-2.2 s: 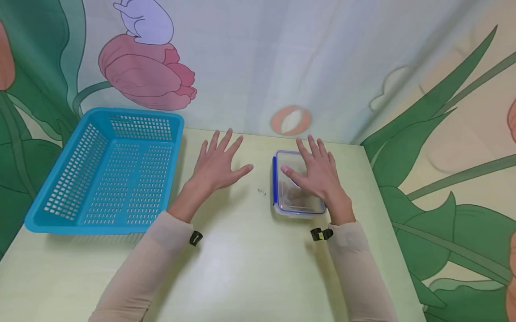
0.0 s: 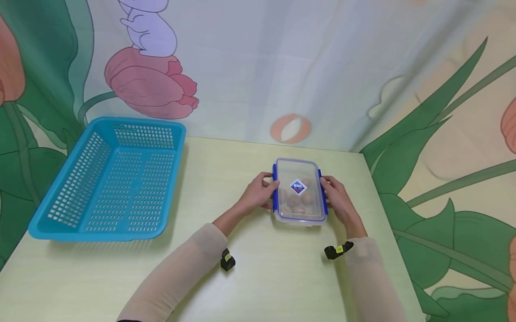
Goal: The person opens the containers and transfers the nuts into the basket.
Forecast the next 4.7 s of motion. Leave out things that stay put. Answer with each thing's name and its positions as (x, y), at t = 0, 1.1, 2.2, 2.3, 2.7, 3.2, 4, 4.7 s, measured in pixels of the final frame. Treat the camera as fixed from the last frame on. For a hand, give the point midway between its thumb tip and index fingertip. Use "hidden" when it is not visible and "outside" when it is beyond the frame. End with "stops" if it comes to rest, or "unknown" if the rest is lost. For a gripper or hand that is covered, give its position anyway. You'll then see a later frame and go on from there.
clear plastic container with blue latches: (298, 194) (256, 184) (248, 181) stops
clear lid with blue trim: (299, 189) (256, 178) (248, 176) stops
left hand: (275, 176) (236, 164) (229, 163) (229, 163) (228, 163) (226, 164) (231, 165) (225, 162)
right hand: (315, 175) (277, 167) (268, 167) (268, 168) (270, 166) (269, 166) stops

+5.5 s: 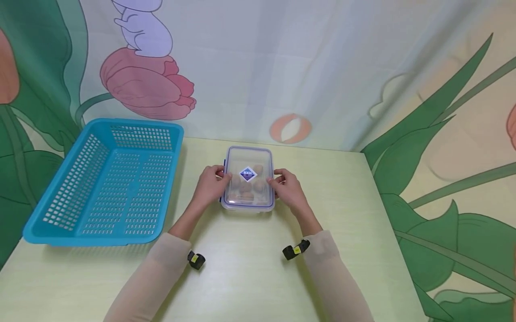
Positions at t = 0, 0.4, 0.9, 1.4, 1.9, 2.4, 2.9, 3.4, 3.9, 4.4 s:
clear lid with blue trim: (248, 176) (248, 176) (249, 175) (249, 172) (252, 167) (264, 158) (274, 155) (285, 149) (297, 141) (307, 157)
left hand: (229, 170) (230, 170) (230, 169) (230, 167) (232, 162) (243, 152) (252, 148) (263, 144) (265, 138) (272, 146)
right hand: (269, 174) (269, 175) (270, 175) (271, 171) (274, 167) (286, 160) (296, 159) (307, 155) (320, 150) (328, 156)

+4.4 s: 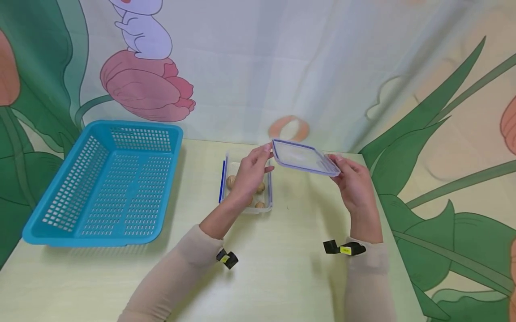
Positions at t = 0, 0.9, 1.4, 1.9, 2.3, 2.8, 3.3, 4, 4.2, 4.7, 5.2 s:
clear lid with blue trim: (305, 158) (318, 181) (324, 191) (319, 196) stops
left hand: (270, 147) (290, 178) (298, 185) (294, 190) (292, 191) (293, 190) (292, 190) (309, 195) (295, 186) (263, 174) (259, 177)
right hand: (326, 157) (337, 179) (338, 189) (335, 193) (333, 195) (333, 195) (332, 195) (330, 179) (319, 173) (283, 170) (270, 175)

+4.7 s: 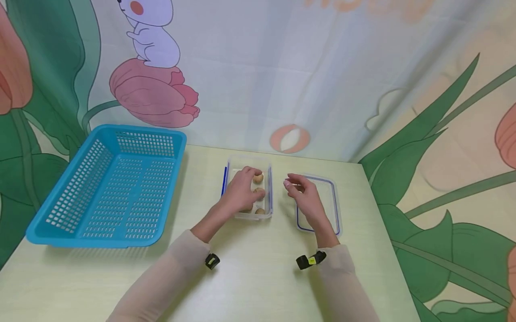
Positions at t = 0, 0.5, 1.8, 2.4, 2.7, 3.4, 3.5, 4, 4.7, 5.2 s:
walnut: (260, 193) (260, 193) (260, 193) (258, 183) (256, 179) (208, 169) (197, 166) (165, 164) (159, 172) (159, 171)
left hand: (264, 181) (260, 184) (262, 190) (262, 183) (257, 179) (213, 169) (204, 166) (172, 163) (168, 170) (168, 170)
right hand: (284, 177) (271, 181) stops

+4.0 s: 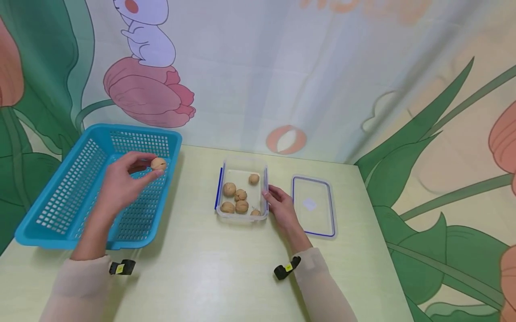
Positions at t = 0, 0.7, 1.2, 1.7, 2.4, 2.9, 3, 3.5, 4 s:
left hand: (167, 163) (163, 171) (162, 170) (163, 165) (220, 161) (250, 163) (251, 163) (256, 167) (256, 170)

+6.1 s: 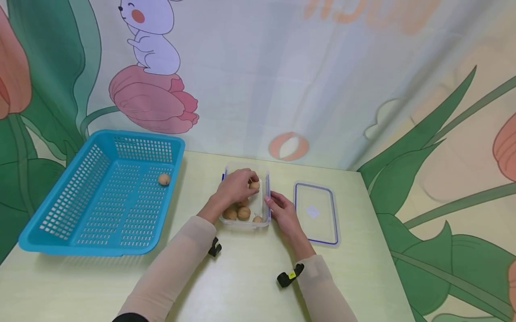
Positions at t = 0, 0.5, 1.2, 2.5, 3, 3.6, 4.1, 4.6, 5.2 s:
walnut: (254, 185) (253, 180) (233, 184) (156, 178) (156, 180) (161, 194) stops
left hand: (258, 184) (256, 179) (239, 183) (168, 175) (167, 177) (168, 176) (197, 174) (238, 179) (250, 186)

